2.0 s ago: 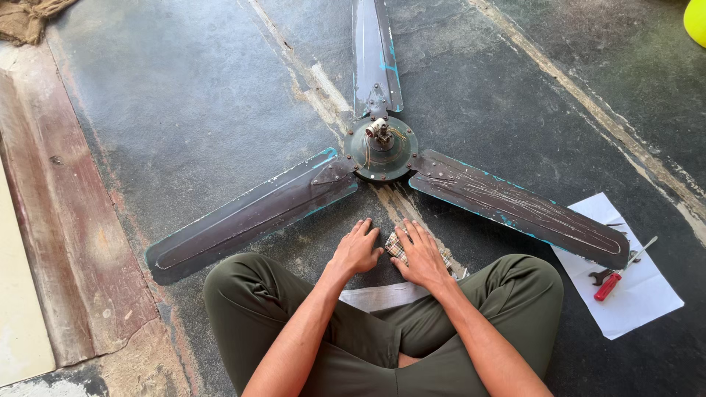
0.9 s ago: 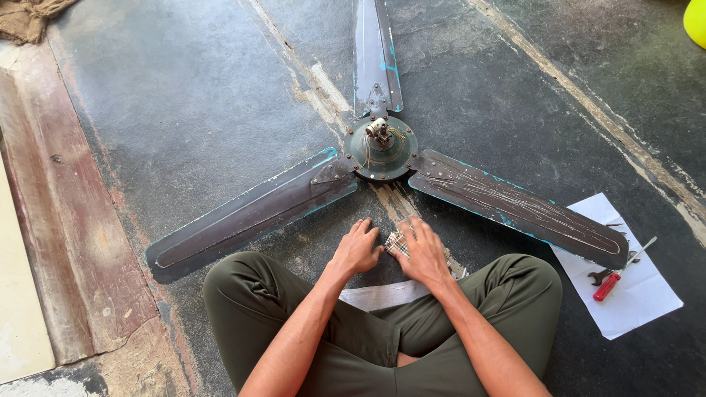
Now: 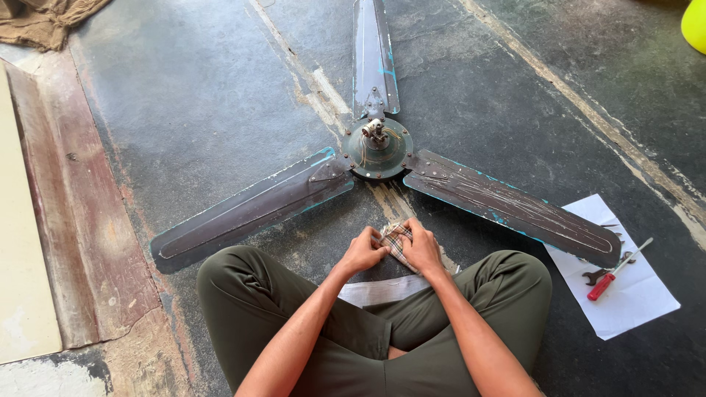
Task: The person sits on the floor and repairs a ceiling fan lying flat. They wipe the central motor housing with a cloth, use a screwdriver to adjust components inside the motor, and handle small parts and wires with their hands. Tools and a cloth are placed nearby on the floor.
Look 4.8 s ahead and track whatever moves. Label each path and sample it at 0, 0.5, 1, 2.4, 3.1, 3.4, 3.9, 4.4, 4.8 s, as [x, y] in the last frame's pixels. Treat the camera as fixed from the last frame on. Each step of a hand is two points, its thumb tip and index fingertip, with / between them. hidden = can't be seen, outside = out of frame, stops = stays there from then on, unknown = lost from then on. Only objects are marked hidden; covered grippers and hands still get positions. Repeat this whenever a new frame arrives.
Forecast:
plaid cloth: [396, 243] [386, 248] [392, 249] [397, 258] [403, 256] [402, 166] [390, 165] [361, 168] [319, 196]
left hand: [388, 249]/[378, 237] [378, 238]/[370, 224] [378, 237]/[370, 225] [324, 210]/[334, 213] [319, 207]/[334, 208] [320, 210]/[333, 212] stops
right hand: [402, 236]/[407, 227] [392, 238]/[397, 226] [390, 245]/[396, 233] [421, 203]/[418, 184] [395, 253]/[409, 235] [402, 178]/[409, 172] [398, 181]/[393, 170] [379, 177]/[366, 168] [336, 204]/[325, 195]

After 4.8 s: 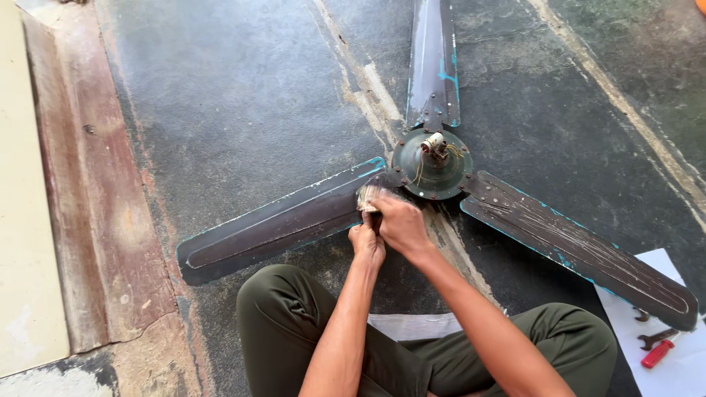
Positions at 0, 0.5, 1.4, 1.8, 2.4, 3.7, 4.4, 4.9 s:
plaid cloth: [371, 198] [436, 185] [442, 152] [445, 189] [441, 184] [440, 173] [422, 160] [452, 158]
left hand: [364, 208]/[374, 209] [365, 210]/[374, 211] [364, 211]/[375, 212] [363, 211]/[375, 212] [362, 210]/[377, 210] [417, 148]/[410, 126] [422, 141]/[419, 146] [422, 143]/[420, 150]
right hand: [387, 209]/[376, 198] [438, 196]/[429, 182] [460, 161]/[445, 149] [467, 200]/[451, 190] [440, 160]/[460, 148] [433, 182]/[454, 166] [432, 172]/[426, 164] [464, 182]/[454, 167]

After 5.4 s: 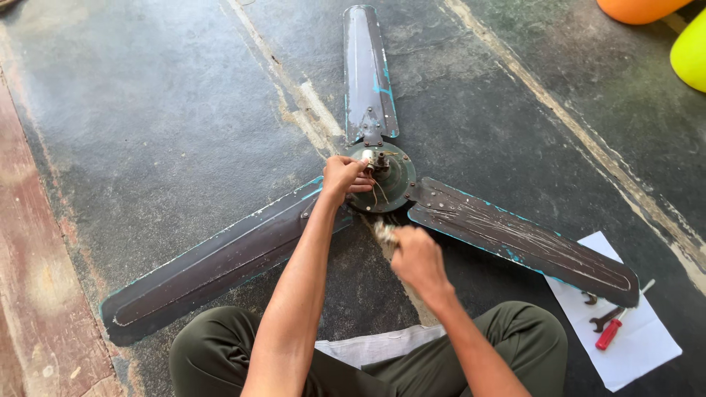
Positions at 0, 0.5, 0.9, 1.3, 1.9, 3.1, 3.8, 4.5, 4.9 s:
plaid cloth: [385, 234] [378, 284] [388, 293] stops
red-handled screwdriver: [618, 321] [618, 321] [618, 321] [618, 321] [612, 315] [501, 268] [412, 251] [410, 246] [409, 246]
three-blade ceiling fan: [378, 178] [383, 179] [395, 177] [395, 177] [395, 177] [395, 177] [384, 183] stops
left hand: [365, 159]/[366, 168] [366, 161]/[366, 170] [406, 196]/[397, 193] [571, 291]/[568, 284] [533, 253]/[534, 262] [372, 203]/[370, 197] [374, 178]/[368, 158] [379, 180]/[370, 159] [380, 179]/[370, 158]
right hand: [404, 247]/[395, 234] [378, 302]/[380, 269] [511, 276]/[508, 269] [579, 304]/[582, 306] [569, 314]/[576, 319] [487, 275]/[479, 266] [414, 257]/[416, 251] [412, 251]/[416, 245] [410, 251]/[415, 245]

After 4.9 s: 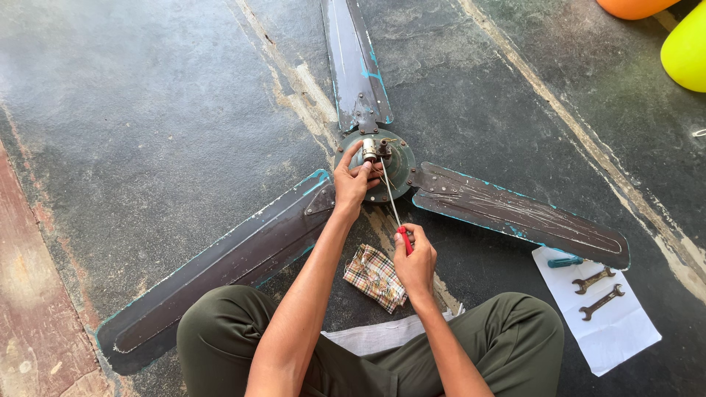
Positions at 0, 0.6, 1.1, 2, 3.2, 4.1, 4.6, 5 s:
right hand: [398, 235]/[403, 228] [386, 231]/[390, 227] [395, 228]/[384, 235] [400, 230]/[393, 233] [398, 233]/[396, 238] [405, 225]/[403, 234] [404, 224]/[388, 240] [396, 229]/[396, 238]

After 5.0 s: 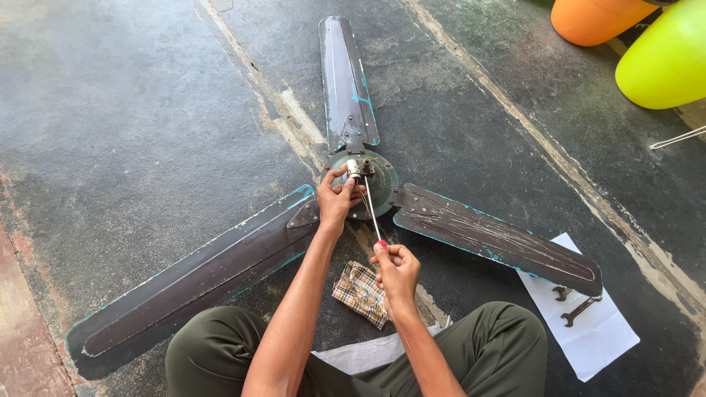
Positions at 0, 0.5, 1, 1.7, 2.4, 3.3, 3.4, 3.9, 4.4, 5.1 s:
right hand: [378, 246]/[379, 255] [391, 244]/[379, 260] [389, 244]/[383, 253] [388, 242]/[380, 255] [394, 239]/[390, 252] [387, 240]/[383, 253] [386, 240]/[382, 254] [387, 240]/[383, 256] [385, 245]/[390, 257] [397, 241]/[383, 247]

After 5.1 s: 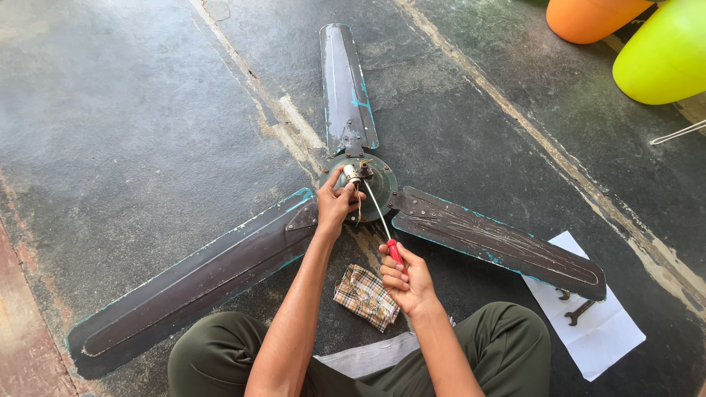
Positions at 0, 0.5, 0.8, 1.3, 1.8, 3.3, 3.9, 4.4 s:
right hand: [397, 242]/[384, 249] [390, 247]/[382, 253] [393, 247]/[382, 256] [389, 250]/[395, 252] [391, 248]/[383, 255] [382, 252]/[390, 249] [381, 251]/[391, 249] [387, 248]/[385, 251]

